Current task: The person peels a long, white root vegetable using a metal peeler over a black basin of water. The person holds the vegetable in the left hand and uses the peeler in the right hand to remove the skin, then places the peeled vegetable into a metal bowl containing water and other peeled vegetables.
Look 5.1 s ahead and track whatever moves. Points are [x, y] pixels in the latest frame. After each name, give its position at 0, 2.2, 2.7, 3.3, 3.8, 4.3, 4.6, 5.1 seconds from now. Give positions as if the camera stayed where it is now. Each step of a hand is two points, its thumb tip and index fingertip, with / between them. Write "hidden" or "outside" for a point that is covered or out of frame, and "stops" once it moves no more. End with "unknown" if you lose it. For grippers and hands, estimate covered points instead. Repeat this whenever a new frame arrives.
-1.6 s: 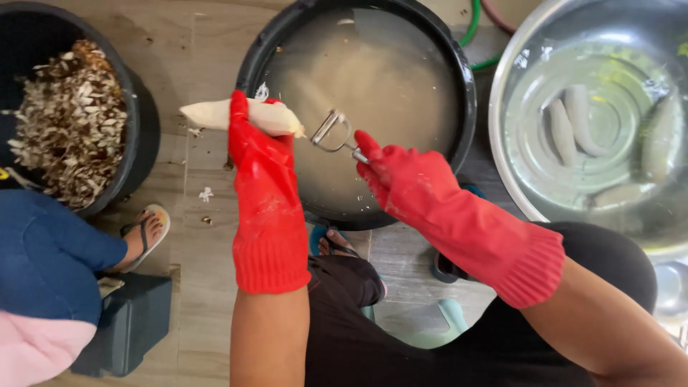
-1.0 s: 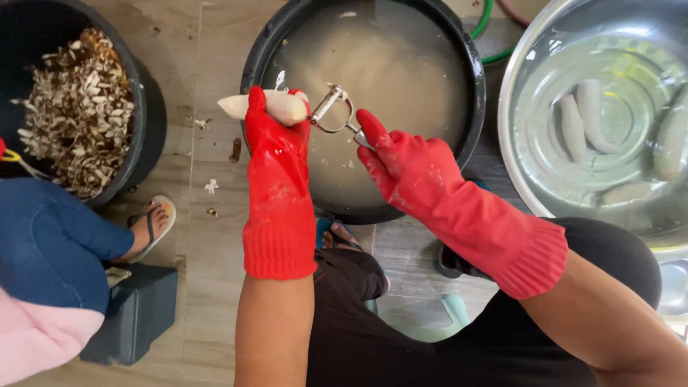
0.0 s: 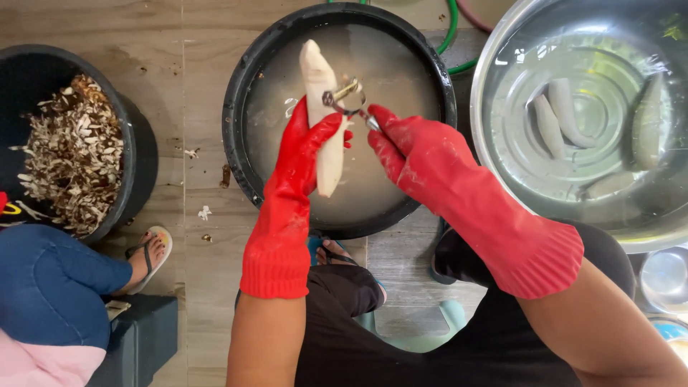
metal Y-shaped peeler: [351, 104] [343, 101] [442, 44] [364, 173] [368, 188] [398, 147] [425, 113] [321, 82]
short white root vegetable: [325, 116] [582, 162] stops
long tapered white root vegetable: [647, 124] [647, 124] [647, 124] [649, 107] [643, 123] [641, 82] [493, 38] [311, 88]
left hand: [341, 114]/[323, 89] [369, 113]/[382, 142] [403, 124]/[430, 113] [377, 166]/[377, 162] [379, 182]/[378, 178] [410, 156]/[391, 133] [449, 115]/[421, 93] [302, 83]/[317, 61]
right hand: [383, 125]/[382, 105] [372, 148]/[388, 117] [455, 90]/[457, 79] [633, 131]/[661, 118] [629, 142]/[643, 152] [628, 118]/[636, 109] [524, 100]/[532, 61] [344, 142]/[367, 85]

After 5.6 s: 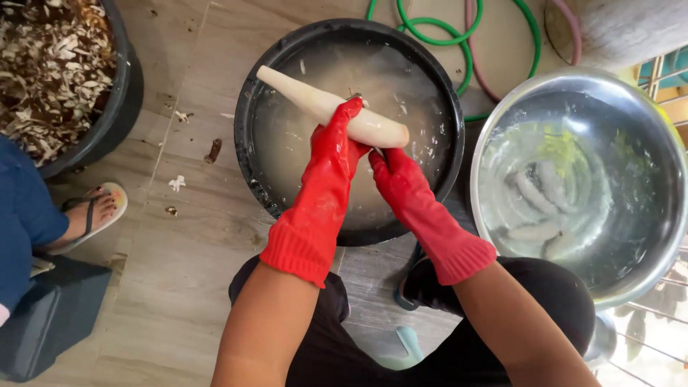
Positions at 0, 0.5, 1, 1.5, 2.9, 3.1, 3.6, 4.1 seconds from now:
metal Y-shaped peeler: [390, 128] [394, 150] [436, 126] [436, 124] [389, 145] [377, 141] [385, 133] [378, 188]
long tapered white root vegetable: [335, 111] [335, 93] [343, 86] [345, 80] [327, 76] [344, 82] [358, 89] [329, 80]
left hand: [361, 99]/[349, 102] [342, 93]/[328, 82] [341, 80]/[323, 67] [338, 69]/[319, 58] [296, 61]/[295, 42] [319, 70]/[317, 38] [320, 61]/[328, 48] [279, 55]/[292, 42]
right hand: [374, 154]/[379, 151] [404, 171]/[407, 170] [459, 157]/[447, 145] [464, 150]/[417, 154] [418, 183]/[410, 154] [410, 176]/[399, 144] [420, 176]/[408, 143] [406, 202]/[398, 179]

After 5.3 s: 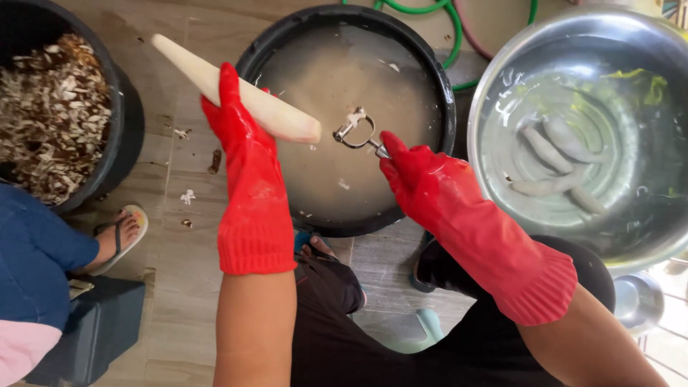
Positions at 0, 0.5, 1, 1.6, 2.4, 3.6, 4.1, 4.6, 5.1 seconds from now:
metal Y-shaped peeler: [361, 134] [339, 125] [351, 163] [348, 148] [348, 120] [350, 136] [333, 115] [343, 133] [333, 129]
long tapered white root vegetable: [241, 97] [288, 88] [247, 96] [236, 100] [275, 94] [245, 76] [276, 73] [228, 75] [256, 70]
left hand: [223, 65]/[218, 74] [287, 57]/[281, 61] [233, 56]/[238, 63] [228, 64]/[223, 77] [260, 66]/[251, 68] [237, 61]/[242, 53] [306, 66]/[270, 43] [235, 60]/[223, 61] [277, 55]/[230, 48]
right hand: [387, 165]/[384, 132] [371, 158]/[364, 124] [379, 184]/[375, 155] [377, 182]/[377, 146] [373, 153]/[370, 122] [380, 164]/[373, 144] [364, 154]/[357, 126] [371, 163]/[368, 139] [364, 166]/[357, 134]

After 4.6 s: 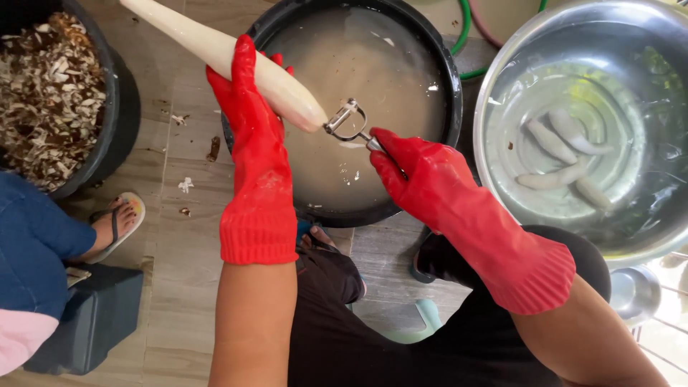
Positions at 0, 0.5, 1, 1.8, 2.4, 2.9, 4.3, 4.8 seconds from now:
metal Y-shaped peeler: [353, 126] [342, 121] [360, 136] [344, 101] [347, 115] [347, 106] [365, 103] [367, 124]
long tapered white root vegetable: [237, 61] [265, 58] [228, 71] [251, 90] [261, 94] [257, 85] [306, 61] [260, 50]
left hand: [246, 46]/[231, 47] [288, 41]/[239, 34] [238, 43]/[204, 54] [235, 53]/[248, 68] [240, 68]/[249, 79] [241, 64]/[248, 88] [285, 30]/[304, 31] [230, 36]/[250, 17]
right hand: [381, 157]/[378, 132] [373, 160]/[367, 127] [381, 162]/[383, 138] [362, 144]/[364, 124] [363, 153]/[369, 128] [360, 157]/[367, 124] [396, 145]/[381, 119] [392, 160]/[387, 138]

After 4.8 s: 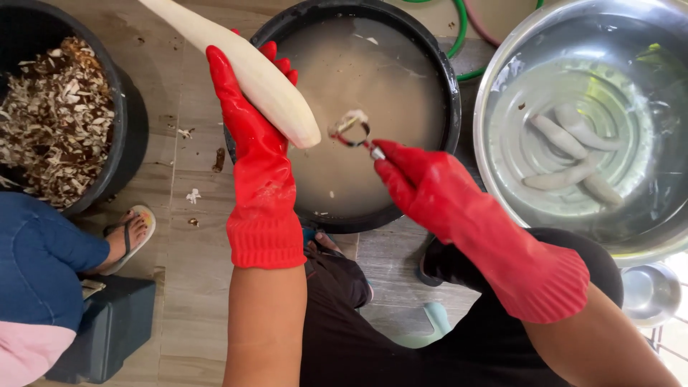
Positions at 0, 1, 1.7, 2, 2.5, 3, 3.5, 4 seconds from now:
metal Y-shaped peeler: [356, 132] [369, 103] [355, 124] [356, 161] [360, 144] [365, 124] [377, 99] [410, 52]
long tapered white root vegetable: [245, 67] [288, 75] [316, 84] [277, 75] [259, 86] [273, 64] [317, 70] [371, 86]
left hand: [213, 56]/[235, 34] [256, 50]/[288, 32] [306, 52]/[308, 46] [245, 45]/[256, 33] [218, 60]/[244, 55] [268, 59]/[277, 51] [302, 64]/[322, 60] [397, 119]/[357, 66]
right hand: [382, 166]/[377, 145] [395, 144]/[386, 119] [382, 162]/[377, 138] [383, 187]/[381, 164] [388, 169]/[383, 159] [394, 153]/[385, 146] [406, 133]/[393, 122] [426, 97]/[427, 83]

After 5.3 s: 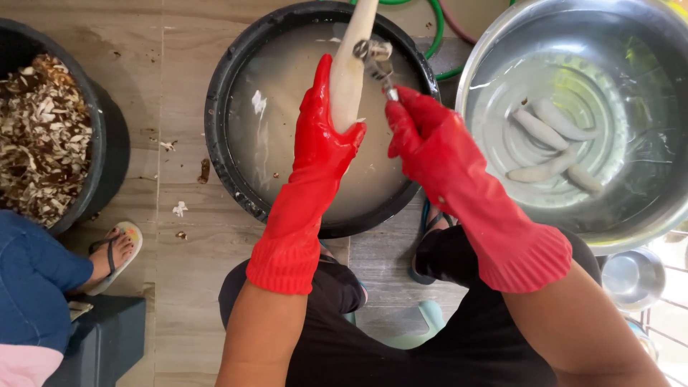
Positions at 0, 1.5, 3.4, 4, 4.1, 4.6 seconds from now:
metal Y-shaped peeler: [377, 63] [382, 67] [431, 103] [361, 113] [342, 116] [323, 119]
long tapered white root vegetable: [348, 75] [351, 74] [566, 163] stops
left hand: [363, 127]/[323, 59] [349, 123]/[320, 62] [495, 136]/[487, 119] [380, 112]/[386, 97] [361, 115]/[363, 103] [340, 116]/[339, 108]
right hand: [393, 111]/[389, 96] [391, 109]/[389, 99] [450, 157]/[462, 111] [608, 60]/[579, 50] [631, 59]/[604, 55] [556, 73]/[534, 73]

